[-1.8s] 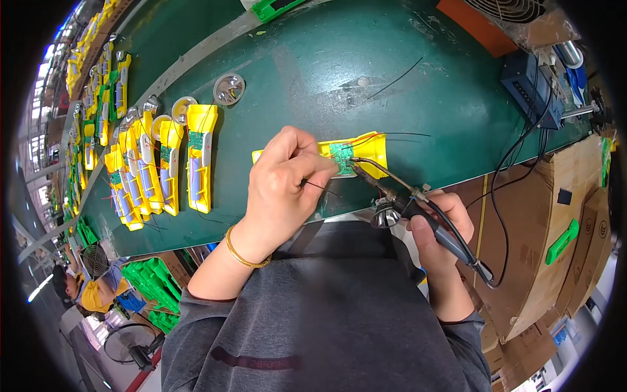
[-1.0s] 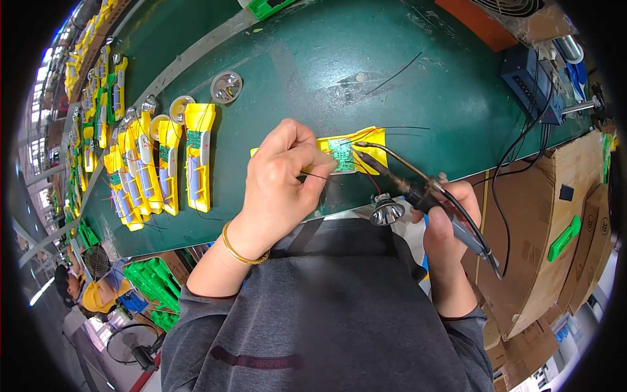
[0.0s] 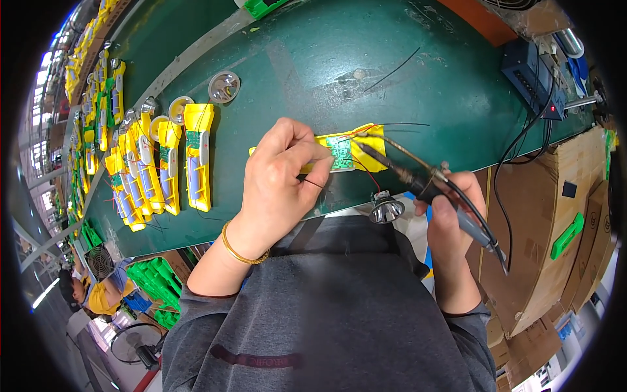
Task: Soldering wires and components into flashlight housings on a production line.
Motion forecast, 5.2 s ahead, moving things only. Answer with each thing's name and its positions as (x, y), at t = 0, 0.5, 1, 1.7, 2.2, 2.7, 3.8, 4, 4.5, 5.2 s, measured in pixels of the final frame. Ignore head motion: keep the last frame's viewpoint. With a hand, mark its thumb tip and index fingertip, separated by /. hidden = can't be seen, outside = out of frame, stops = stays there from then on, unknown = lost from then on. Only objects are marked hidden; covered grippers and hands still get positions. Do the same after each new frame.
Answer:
soldering iron with solder feed tube: (431, 194) (373, 115) (363, 118) (435, 190) (423, 197) (423, 200) (496, 160) (512, 160) (502, 151) (411, 100)
yellow flashlight housing with battery: (333, 150) (337, 154) (305, 174) stops
green flashlight cover with solar panel: (264, 6) (264, 6) (264, 6) (264, 6) (264, 6) (264, 6) outside (340, 106) (308, 120) (328, 117)
left hand: (322, 163)/(321, 157) (323, 161)/(320, 156) (319, 181)/(323, 172) (324, 162)/(324, 160) (322, 162)/(321, 161) (318, 164)/(317, 163) (281, 16)/(281, 11) (296, 129)/(302, 120) (384, 150)/(395, 141) (357, 211)/(362, 208)
right hand: (436, 198)/(438, 184) (386, 114)/(374, 107) (379, 119)/(369, 111) (437, 198)/(446, 187) (422, 210)/(432, 194) (416, 207)/(432, 195) (511, 171)/(501, 157) (527, 174)/(518, 159) (519, 166)/(510, 140) (433, 101)/(420, 100)

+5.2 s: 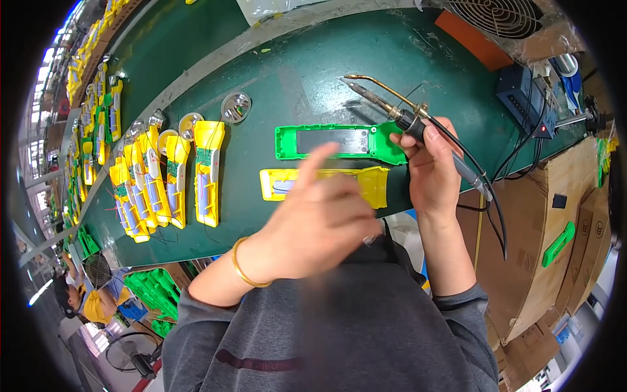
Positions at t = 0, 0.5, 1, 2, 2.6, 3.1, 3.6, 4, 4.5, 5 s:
soldering iron with solder feed tube: (413, 127) (422, 157) (401, 172) (396, 175) (408, 166) (411, 164) (425, 152) (406, 148) (457, 168) (451, 167)
green flashlight cover with solar panel: (338, 142) (349, 159) (348, 160) (344, 158) (341, 157) (350, 160) (351, 157) (349, 155) (366, 156) (366, 156)
left hand: (363, 229)/(368, 227) (292, 165)/(297, 156) (299, 169)/(295, 166) (296, 167)/(292, 173) (297, 166)/(292, 173) (297, 169)/(293, 165) (273, 165)/(275, 152) (356, 184)/(359, 179) (351, 167)/(348, 168) (352, 164)/(347, 167)
right hand: (433, 129)/(421, 127) (439, 154)/(432, 146) (398, 178)/(402, 164) (380, 178)/(391, 169) (406, 171)/(412, 159) (412, 168)/(417, 158) (435, 156)/(433, 149) (421, 149)/(412, 143) (468, 172)/(464, 162) (450, 169)/(452, 159)

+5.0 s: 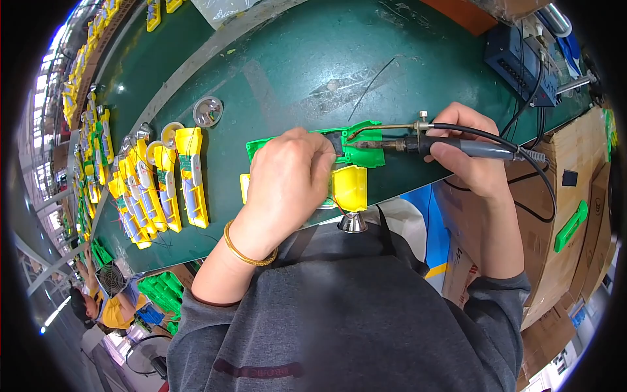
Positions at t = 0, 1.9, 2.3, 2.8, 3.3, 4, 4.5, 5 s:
soldering iron with solder feed tube: (436, 146) (439, 124) (450, 120) (466, 132) (476, 128) (463, 118) (400, 54) (411, 71)
yellow flashlight housing with battery: (338, 188) (338, 188) (338, 188) (338, 188) (329, 213) (121, 83) (103, 125) (103, 125)
green flashlight cover with solar panel: (328, 143) (328, 143) (328, 143) (328, 143) (319, 187) (109, 83) (97, 135) (97, 135)
bunch of green flashlight covers: hidden hidden hidden hidden hidden hidden (150, 325) (168, 291)
left hand: (324, 155)/(321, 157) (324, 148)/(318, 148) (325, 147)/(317, 153) (283, 139)/(284, 114) (296, 220)/(296, 189) (129, 91)/(113, 95) (180, 287)/(153, 287) (187, 292)/(163, 297)
right hand: (435, 149)/(437, 137) (444, 124)/(443, 115) (463, 121)/(452, 115) (488, 142)/(472, 130) (497, 142)/(488, 128) (485, 131)/(477, 119) (427, 61)/(412, 74) (437, 72)/(414, 77)

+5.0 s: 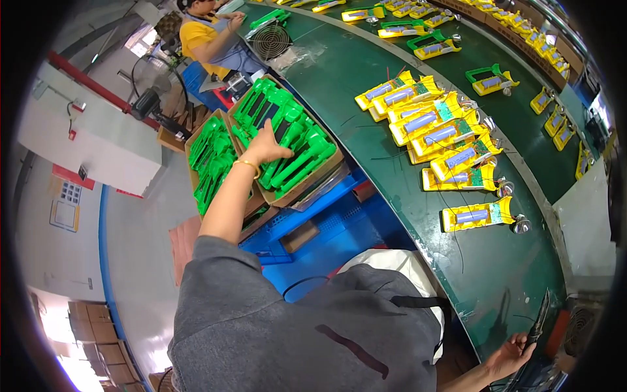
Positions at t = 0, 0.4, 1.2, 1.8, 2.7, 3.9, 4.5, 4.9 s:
soldering iron with solder feed tube: (534, 333) (537, 331) outside (542, 357) (536, 330) (553, 320) (531, 381) (521, 390)
bunch of green flashlight covers: (282, 127) (280, 120) (537, 303) (538, 284) stops
cardboard tray of green covers: (284, 139) (284, 139) (284, 139) (284, 139) (277, 141) (236, 139) (530, 110) hidden
left hand: (287, 154)/(266, 117) (288, 151)/(272, 115) (523, 302)/(555, 296) (292, 155)/(266, 132) (277, 156)/(280, 156) (189, 173)/(203, 156) (414, 73)/(415, 81) (582, 163)/(587, 167)
right hand: (535, 344)/(531, 335) (536, 346)/(534, 337) outside (537, 367)/(528, 366) (534, 350)/(539, 339) (552, 339)/(557, 326) outside/(531, 386) outside

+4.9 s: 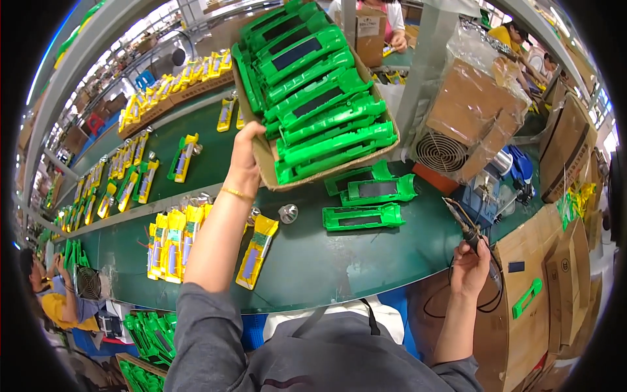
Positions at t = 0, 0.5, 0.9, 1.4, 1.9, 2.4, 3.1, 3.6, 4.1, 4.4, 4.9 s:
soldering iron with solder feed tube: (471, 235) (458, 237) (454, 233) (450, 234) (437, 240) (388, 252) (382, 252) (395, 265) (388, 249) (383, 256) (423, 244)
cardboard tray of green covers: (313, 96) (320, 101) (330, 97) (340, 142) stops
green flashlight cover with solar panel: (362, 219) (362, 219) (362, 219) (362, 219) (367, 232) (326, 272) (323, 274) (323, 274) (323, 274) (328, 278) (299, 252)
yellow flashlight housing with battery: (256, 252) (256, 252) (256, 252) (256, 252) (256, 252) (256, 252) (259, 246) (287, 268) (333, 248) stops
left hand: (262, 128)/(275, 117) (284, 136)/(287, 128) (293, 127)/(294, 113) (288, 125)/(282, 125) (338, 255)/(345, 244) (308, 294)/(309, 284) (259, 264)/(248, 245) (269, 284)/(278, 264) (296, 302)/(298, 292) (296, 303)/(286, 281) (266, 272)/(263, 271)
right hand: (483, 243)/(480, 237) (471, 241)/(467, 234) (467, 236)/(463, 231) (460, 239)/(455, 230) (448, 244)/(442, 234) (401, 254)/(394, 248) (393, 252)/(389, 249) (404, 265)/(398, 265) (402, 252)/(394, 247) (397, 258)/(389, 253) (434, 250)/(424, 242)

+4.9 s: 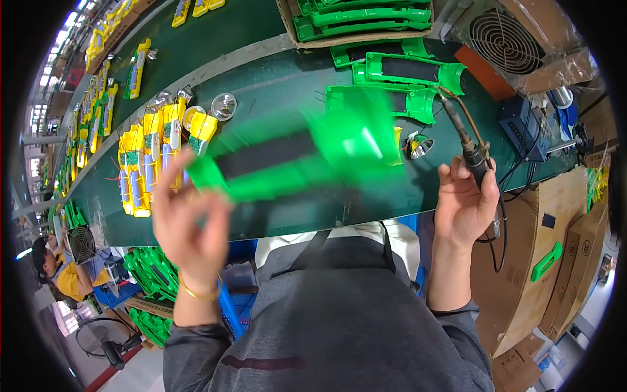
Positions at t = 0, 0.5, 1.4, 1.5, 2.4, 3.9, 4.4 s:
soldering iron with solder feed tube: (476, 162) (464, 162) (365, 169) (365, 169) (405, 238) (423, 183) (426, 194)
green flashlight cover with solar panel: (289, 152) (269, 101) stops
yellow flashlight housing with battery: (394, 147) (394, 147) (333, 193) stops
left hand: (236, 191)/(229, 192) (310, 166)/(313, 126) (328, 205)/(335, 193) (329, 203)/(332, 192) (326, 206)/(330, 198) (340, 198)/(335, 198) (340, 199)/(337, 195)
right hand: (491, 176)/(478, 159) (482, 175)/(471, 162) (386, 170)/(373, 165) (385, 170)/(372, 165) (402, 244)/(412, 237) (436, 193)/(431, 184) (440, 199)/(436, 188)

